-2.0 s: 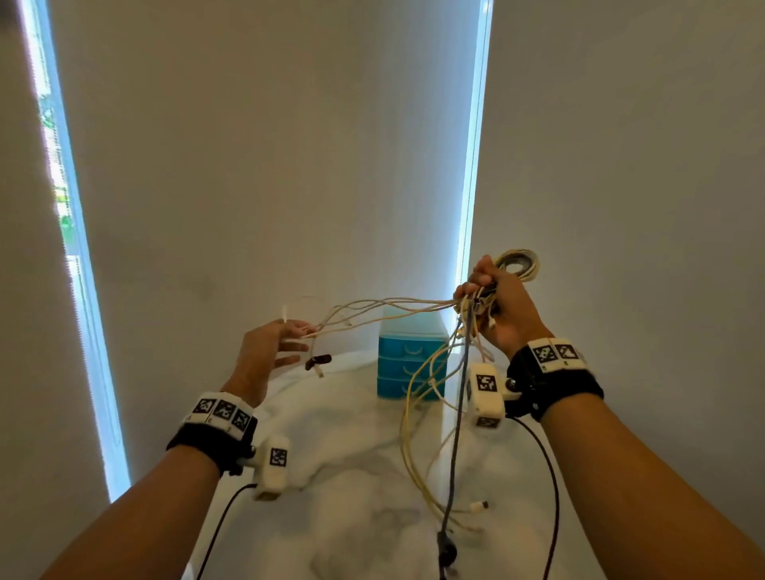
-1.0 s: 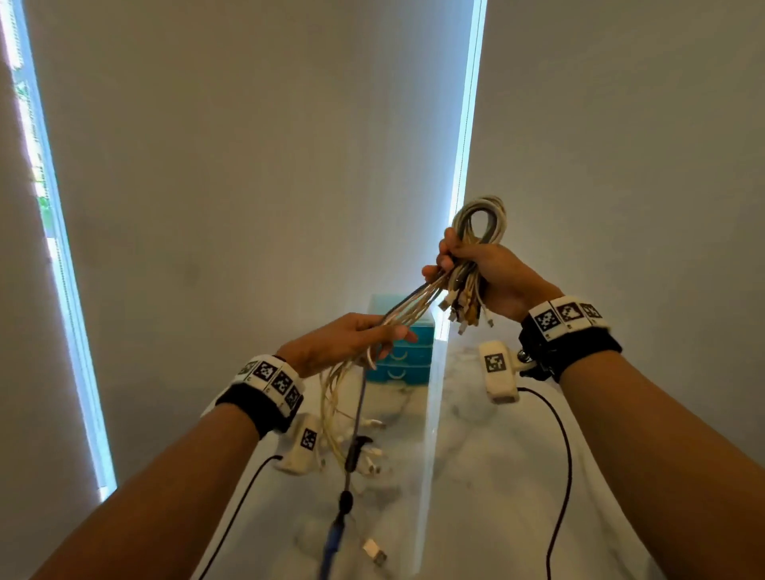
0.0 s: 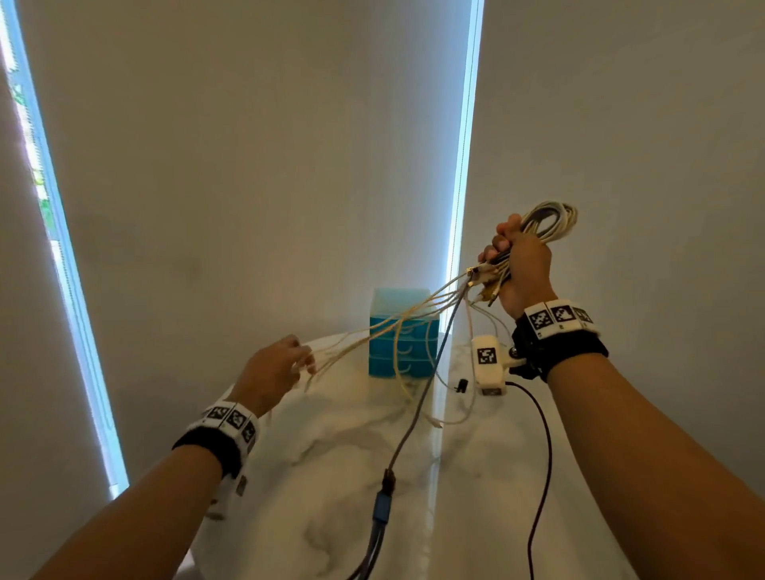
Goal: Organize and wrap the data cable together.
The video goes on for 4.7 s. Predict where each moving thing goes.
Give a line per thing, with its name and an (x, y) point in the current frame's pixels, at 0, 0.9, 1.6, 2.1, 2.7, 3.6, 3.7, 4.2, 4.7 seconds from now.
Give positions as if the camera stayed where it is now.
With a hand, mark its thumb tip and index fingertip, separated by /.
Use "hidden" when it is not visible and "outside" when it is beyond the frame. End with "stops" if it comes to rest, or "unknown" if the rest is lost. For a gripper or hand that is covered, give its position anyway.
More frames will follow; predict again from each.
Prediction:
bundle of data cables: (516, 254) (481, 242) (500, 322) (456, 370) (406, 398) (450, 394) (447, 397) (439, 392) (446, 396)
left hand: (299, 376)/(310, 373) (447, 309)/(452, 320) (400, 337)/(380, 371) (392, 326)/(369, 352) (424, 317)/(404, 333) (428, 346)/(431, 362) (424, 348)/(428, 363) (421, 352)/(431, 346) (433, 363)/(439, 359)
right hand: (506, 229)/(502, 229) (457, 217)/(456, 227) (494, 290)/(480, 302) (441, 334)/(446, 378) (381, 393)/(381, 399) (436, 371)/(435, 382) (436, 368)/(429, 384) (447, 349)/(422, 378) (433, 359)/(424, 398)

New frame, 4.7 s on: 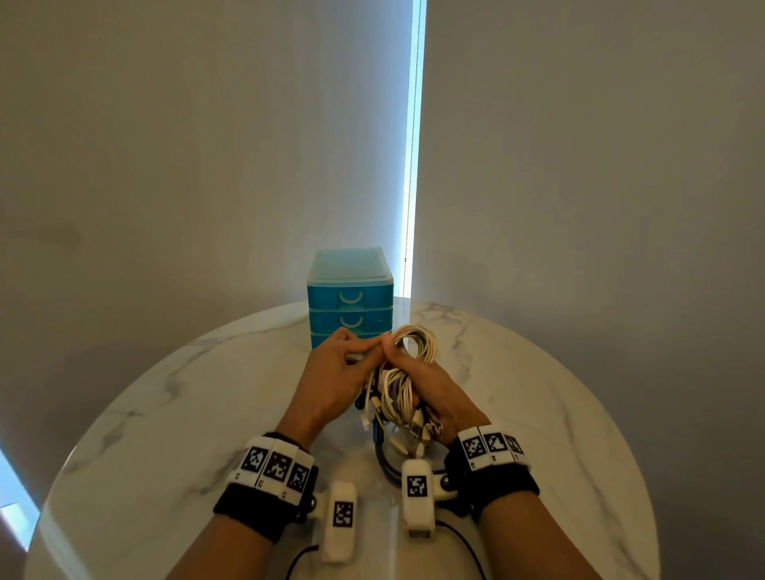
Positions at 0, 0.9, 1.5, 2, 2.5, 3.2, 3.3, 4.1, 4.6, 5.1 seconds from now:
bundle of data cables: (402, 380) (369, 379) (366, 376) (375, 373) (411, 352) (434, 348) (432, 349) (418, 360) (392, 382) (387, 389)
left hand: (383, 341)/(391, 334) (363, 345)/(371, 313) (366, 341)/(361, 328) (366, 344)/(367, 319) (366, 314)/(395, 342) (380, 363)/(383, 382) (372, 351)/(376, 376) (374, 366)/(363, 370) (371, 354)/(366, 370) (386, 359)/(385, 358)
right hand: (383, 336)/(375, 383) (341, 383)/(355, 380) (338, 386)/(382, 368) (342, 376)/(358, 365) (406, 322)/(382, 319) (432, 316)/(413, 315) (431, 316)/(409, 319) (385, 339)/(393, 362) (356, 376)/(360, 373) (347, 396)/(354, 384)

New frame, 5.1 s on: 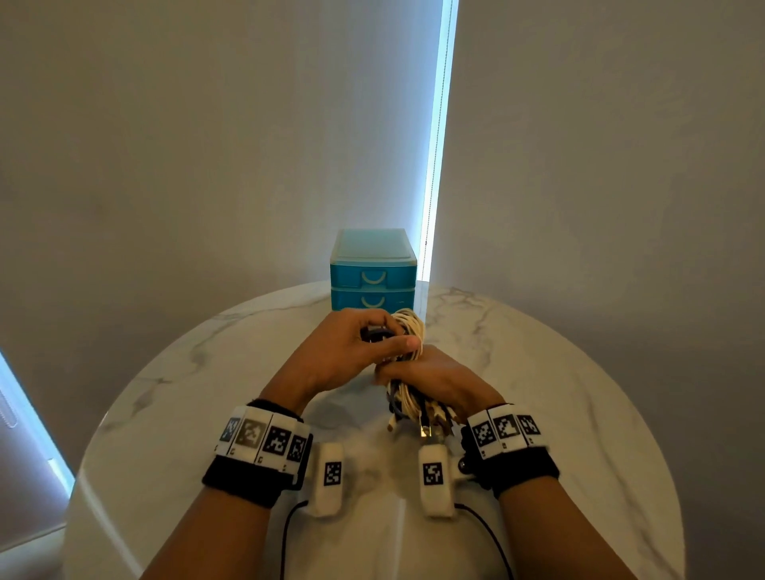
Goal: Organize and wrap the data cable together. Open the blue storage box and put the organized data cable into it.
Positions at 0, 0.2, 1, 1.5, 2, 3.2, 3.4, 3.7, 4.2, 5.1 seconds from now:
bundle of data cables: (410, 368) (415, 368) (424, 355) (424, 355) (419, 354) (450, 354) (448, 349) (440, 350) (450, 352) (483, 326)
blue plastic drawer: (373, 277) (373, 277) (373, 277) (373, 277) (373, 277) (373, 277) (383, 275) (393, 284) (385, 307) (394, 308)
blue storage box with translucent frame: (373, 277) (373, 277) (373, 277) (373, 277) (373, 277) (373, 277) (385, 278) (393, 279) (396, 268) (364, 272)
left hand: (411, 339)/(410, 337) (403, 320)/(400, 324) (382, 307)/(380, 304) (384, 312)/(396, 297) (385, 319)/(390, 304) (365, 299)/(367, 276) (370, 305)/(370, 275) (385, 305)/(376, 289) (337, 260)/(345, 268) (345, 292)/(359, 296)
right hand: (370, 374)/(375, 363) (388, 372)/(388, 376) (391, 343)/(386, 359) (389, 333)/(387, 354) (378, 342)/(383, 336) (440, 323)/(430, 330) (438, 318)/(423, 327) (430, 318)/(412, 323) (441, 324)/(434, 331) (459, 316)/(459, 331)

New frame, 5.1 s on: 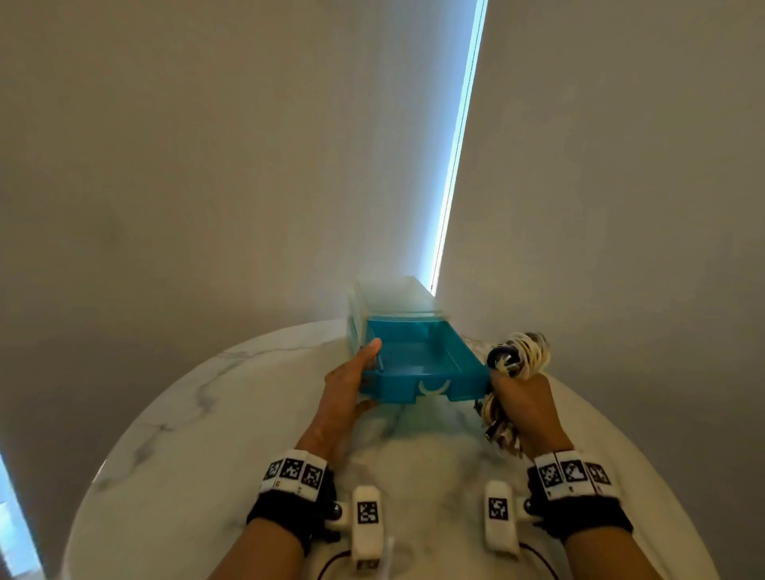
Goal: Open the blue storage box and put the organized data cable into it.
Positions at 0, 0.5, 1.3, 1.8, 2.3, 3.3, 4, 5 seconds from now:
bundle of data cables: (510, 385) (410, 309) (401, 337) (423, 355) (411, 352) (419, 357) (411, 346) (396, 337)
blue plastic drawer: (422, 362) (430, 379) (424, 389) (439, 381) (431, 385) (436, 385) (421, 373) (399, 360)
blue storage box with translucent frame: (392, 323) (375, 328) (378, 326) (378, 326) (378, 326) (398, 322) (402, 317) (397, 312)
left hand: (376, 344)/(384, 346) (399, 359)/(409, 351) (404, 361)/(406, 347) (392, 353)/(401, 344) (386, 352)/(399, 343) (405, 332)/(412, 341) (399, 344)/(402, 345) (390, 333)/(366, 318)
right hand: (487, 373)/(485, 388) (420, 335)/(408, 279) (412, 343)/(427, 337) (396, 346)/(406, 340) (378, 338)/(402, 307) (411, 345)/(426, 363) (436, 338)/(449, 337) (422, 315)/(425, 304)

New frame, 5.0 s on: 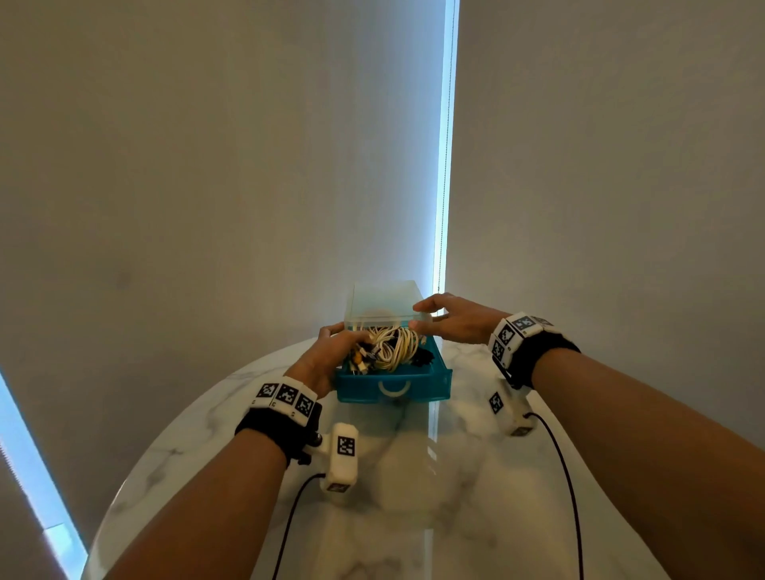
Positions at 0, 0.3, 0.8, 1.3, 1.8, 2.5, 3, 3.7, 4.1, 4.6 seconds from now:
blue plastic drawer: (392, 371) (390, 369) (385, 369) (387, 369) (392, 377) (387, 368) (386, 361) (385, 355) (384, 338) (395, 334)
blue storage box with translucent frame: (386, 323) (386, 322) (384, 321) (386, 321) (385, 328) (381, 330) (385, 331) (387, 334) (386, 344) (392, 336)
left hand: (379, 345)/(359, 331) (372, 345)/(353, 332) (373, 339)/(349, 331) (373, 329)/(350, 332) (368, 338)/(340, 337) (381, 336)/(338, 330) (380, 334)/(352, 336) (367, 319)/(355, 334) (379, 339)/(362, 306) (379, 324)/(368, 310)
right hand: (408, 325)/(415, 311) (413, 338)/(414, 308) (386, 330)/(415, 316) (391, 335)/(413, 310) (408, 342)/(411, 315) (404, 332)/(415, 318) (388, 336)/(414, 314) (400, 372)/(415, 320) (397, 345)/(413, 312) (376, 389)/(404, 392)

